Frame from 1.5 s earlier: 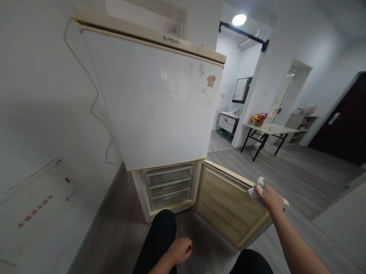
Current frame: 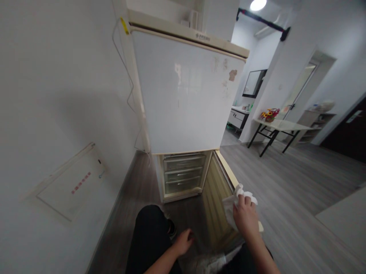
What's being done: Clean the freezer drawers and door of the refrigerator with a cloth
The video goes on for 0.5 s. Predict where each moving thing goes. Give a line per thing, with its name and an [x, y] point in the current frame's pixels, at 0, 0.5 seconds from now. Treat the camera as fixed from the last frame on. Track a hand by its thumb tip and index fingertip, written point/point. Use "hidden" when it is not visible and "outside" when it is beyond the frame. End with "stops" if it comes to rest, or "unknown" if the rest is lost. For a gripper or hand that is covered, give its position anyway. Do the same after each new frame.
left hand: [192, 240]/[194, 237] [206, 245]/[208, 239]

